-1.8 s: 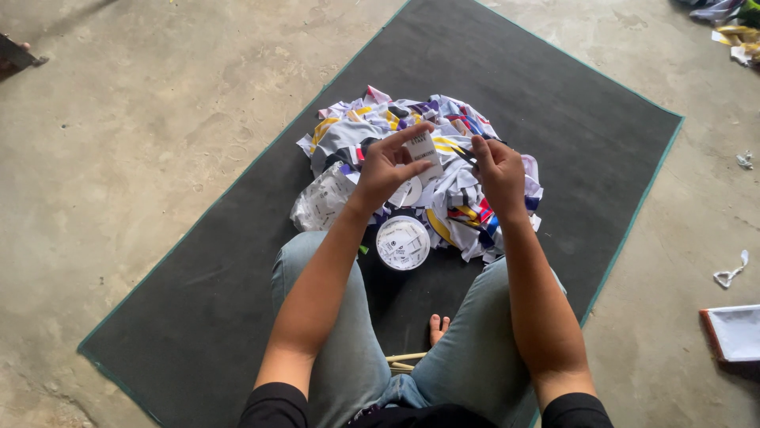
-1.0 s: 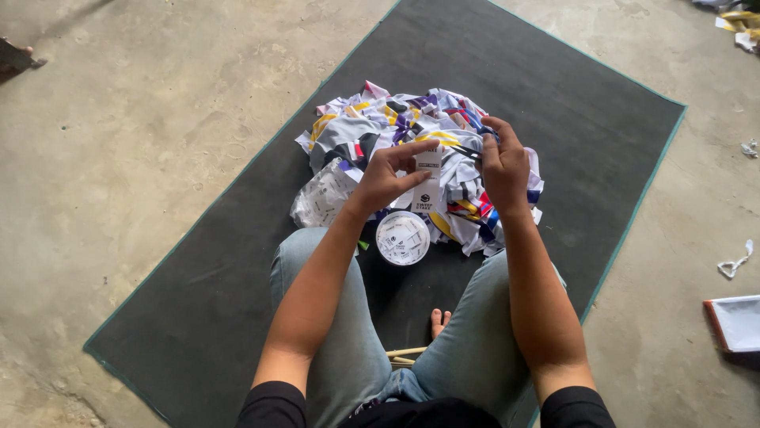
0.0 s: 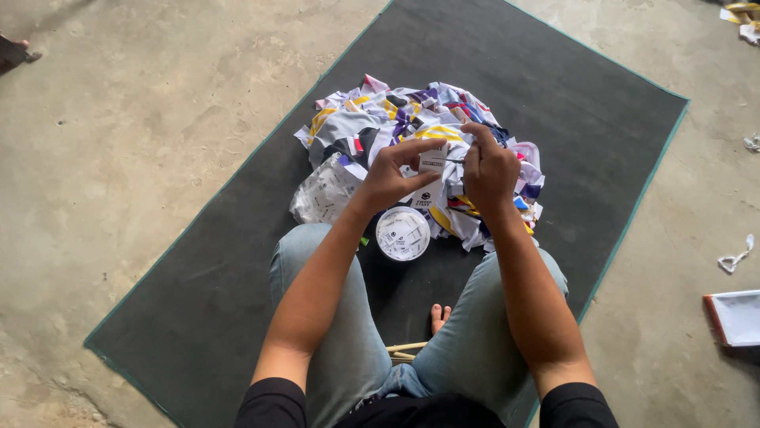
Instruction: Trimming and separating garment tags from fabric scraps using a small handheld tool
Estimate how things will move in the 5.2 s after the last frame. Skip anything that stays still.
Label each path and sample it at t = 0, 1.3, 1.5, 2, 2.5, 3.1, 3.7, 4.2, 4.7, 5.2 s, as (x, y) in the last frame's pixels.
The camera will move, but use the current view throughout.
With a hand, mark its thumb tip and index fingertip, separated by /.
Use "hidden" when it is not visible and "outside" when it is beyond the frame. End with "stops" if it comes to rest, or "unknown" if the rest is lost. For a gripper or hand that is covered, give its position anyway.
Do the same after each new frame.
black thread snips: (460, 164) (458, 162) (458, 163) (459, 163) (458, 163) (458, 163) (456, 164) (456, 165) (457, 164) (471, 177)
right hand: (480, 142)/(466, 127) (475, 146)/(466, 139) (476, 145)/(467, 140) (476, 145)/(467, 144) (474, 144)/(467, 145) (475, 144)/(466, 146) (472, 144)/(465, 147) (472, 143)/(463, 149) (471, 144)/(464, 149) (472, 163)/(456, 152)

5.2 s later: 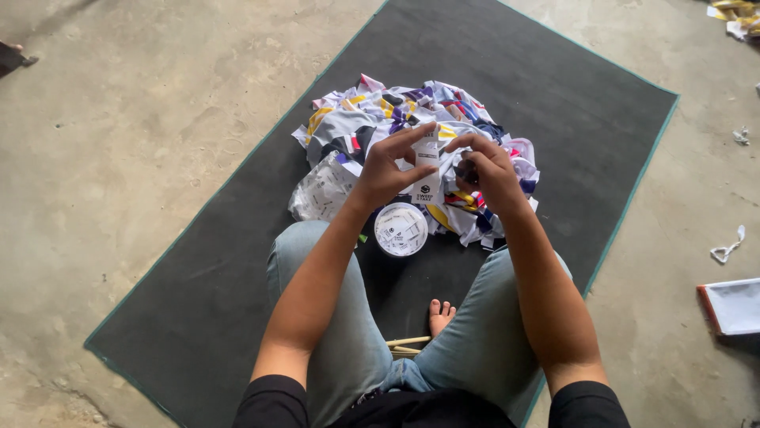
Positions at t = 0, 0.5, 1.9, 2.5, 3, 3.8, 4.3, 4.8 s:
black thread snips: (467, 170) (454, 209) (415, 233) (399, 238) (388, 237) (436, 124) (533, 113) (561, 122)
white printed label ribbon: (426, 163) (408, 170) (379, 170) (375, 164) (381, 169) (393, 143) (448, 140) (464, 143)
left hand: (434, 169)/(432, 120) (415, 164)/(405, 124) (369, 118)/(372, 110) (363, 113)/(374, 111) (380, 130)/(382, 113) (391, 138)/(386, 111) (415, 183)/(426, 157) (403, 197)/(406, 188)
right hand: (468, 156)/(451, 146) (444, 177)/(421, 182) (405, 221)/(421, 236) (399, 228)/(406, 240) (375, 236)/(386, 244) (415, 125)/(405, 110) (515, 103)/(492, 88) (548, 104)/(524, 87)

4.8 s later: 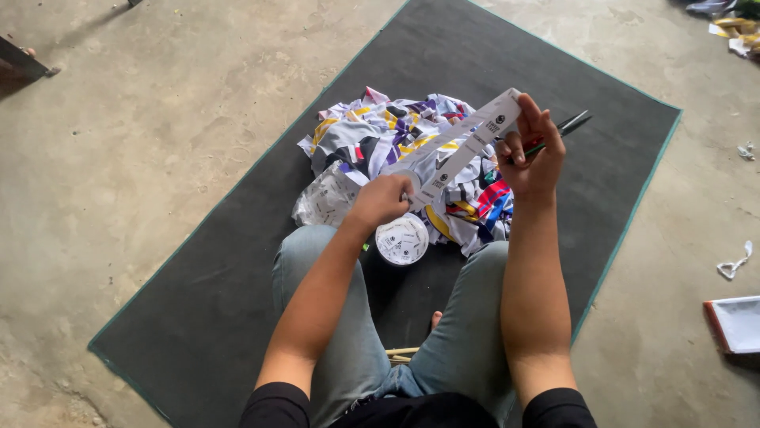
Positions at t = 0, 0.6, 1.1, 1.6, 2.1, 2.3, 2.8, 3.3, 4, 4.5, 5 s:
black thread snips: (560, 131) (560, 139) (457, 170) (519, 133) (488, 139) (468, 149) (459, 151) (419, 192) (459, 164) (439, 184) (440, 194)
white printed label ribbon: (465, 151) (461, 179) (425, 192) (451, 180) (420, 178) (412, 164) (401, 165) (391, 163) (411, 174) (417, 185) (428, 206)
left hand: (406, 203)/(409, 195) (399, 205)/(406, 200) (437, 204)/(440, 161) (423, 209)/(424, 200) (421, 179)/(424, 169) (409, 159)/(409, 151) (400, 151)/(401, 142) (384, 141)/(381, 139) (397, 172)/(390, 177) (413, 195)/(416, 166) (423, 198)/(421, 192)
right hand: (547, 114)/(524, 98) (535, 132)/(517, 124) (431, 190)/(423, 169) (474, 150)/(481, 129) (457, 144)/(470, 122) (437, 152)/(442, 138) (426, 161)/(436, 140) (399, 210)/(392, 205) (437, 173)/(440, 175) (428, 187)/(420, 169) (426, 204)/(421, 191)

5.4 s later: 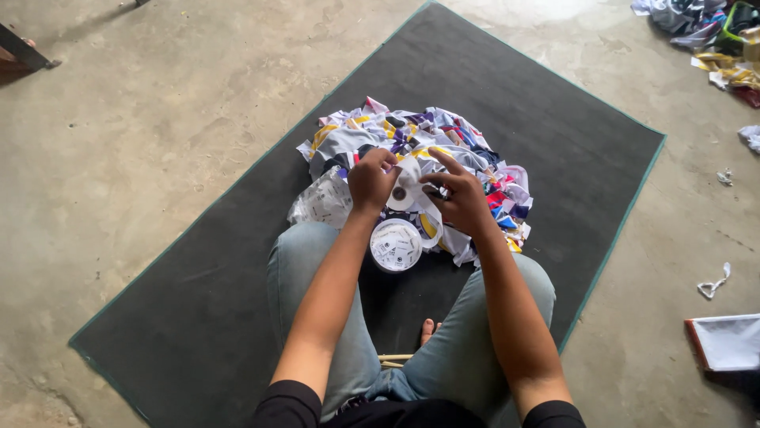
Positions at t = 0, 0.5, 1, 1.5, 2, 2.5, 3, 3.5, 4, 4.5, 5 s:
black thread snips: (437, 193) (436, 167) (452, 178) (440, 155) (495, 167) (556, 167) (541, 151) (455, 160) (451, 167) (468, 164) (479, 163)
white printed label ribbon: (414, 190) (417, 186) (388, 166) (416, 184) (411, 157) (422, 158) (393, 151) (424, 194) (416, 203) (411, 216) (429, 188)
left hand: (396, 166)/(395, 165) (412, 169)/(404, 162) (346, 148)/(353, 150) (411, 174)/(428, 160) (359, 140)/(364, 137) (322, 147)/(325, 143) (332, 170)/(301, 156) (419, 154)/(420, 189) (411, 149)/(407, 127) (430, 164)/(435, 160) (403, 154)/(388, 152)
right hand: (425, 191)/(420, 183) (411, 172)/(411, 174) (428, 198)/(419, 202) (417, 167)/(411, 171) (469, 179)/(452, 185) (537, 177)/(517, 175) (513, 156)/(503, 149) (429, 171)/(421, 167) (420, 177)/(411, 170) (437, 171)/(433, 165) (456, 160)/(455, 151)

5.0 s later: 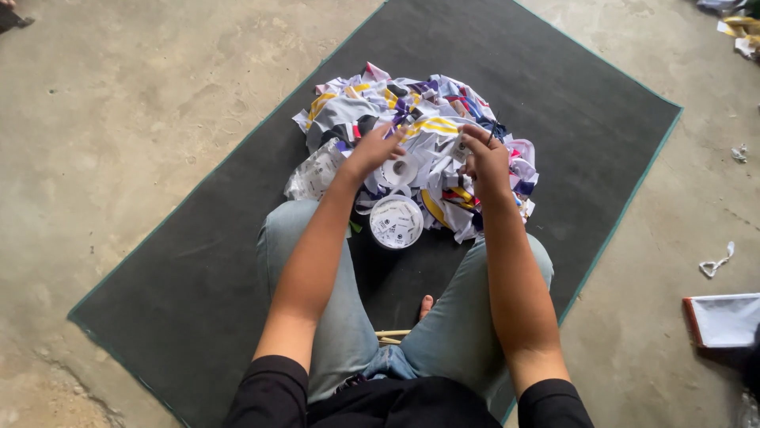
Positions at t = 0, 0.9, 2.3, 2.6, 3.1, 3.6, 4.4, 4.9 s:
black thread snips: (489, 139) (458, 152) (462, 151) (453, 155) (481, 155) (469, 156) (458, 147) (468, 147)
white printed label ribbon: (435, 165) (418, 137) (416, 140) (422, 147) (415, 143) (419, 147) (424, 151) (428, 151)
left hand: (407, 128)/(391, 125) (408, 125)/(413, 100) (416, 132)/(417, 96) (424, 142)/(426, 105) (418, 141)/(421, 101) (423, 145)/(426, 99) (426, 149)/(436, 109) (430, 145)/(439, 106)
right hand: (465, 135)/(463, 125) (427, 165)/(422, 158) (433, 156)/(431, 147) (427, 164)/(428, 160) (471, 167)/(473, 162) (463, 170)/(465, 159) (451, 167)/(462, 151) (465, 155)/(463, 136)

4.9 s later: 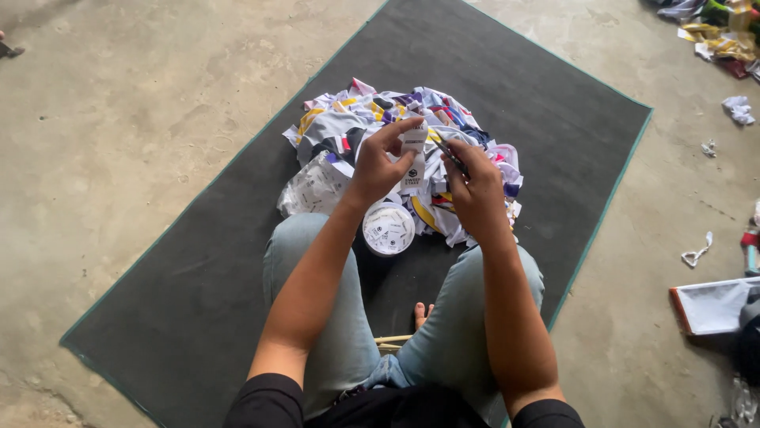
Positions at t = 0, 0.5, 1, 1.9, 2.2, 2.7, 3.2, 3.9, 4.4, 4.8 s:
black thread snips: (449, 152) (440, 107) (479, 127) (446, 116) (452, 114) (447, 127) (433, 137) (419, 147) (432, 150) (436, 151)
white printed label ribbon: (413, 158) (418, 133) (394, 130) (418, 150) (415, 146) (413, 151) (392, 165) (389, 159) (382, 154) (390, 156)
left hand: (415, 152)/(420, 116) (421, 122)/(435, 80) (396, 129)/(398, 83) (420, 149)/(429, 95) (416, 143)/(427, 96) (410, 141)/(428, 115) (394, 154)/(400, 135) (391, 153)/(395, 126) (382, 146)/(378, 117) (391, 157)/(387, 123)
right hand: (447, 159)/(443, 142) (442, 121)/(431, 114) (471, 133)/(483, 132) (419, 129)/(423, 131) (425, 131)/(429, 130) (423, 142)/(424, 139) (437, 136)/(430, 143) (414, 164)/(418, 153) (426, 153)/(436, 159) (431, 157)/(437, 162)

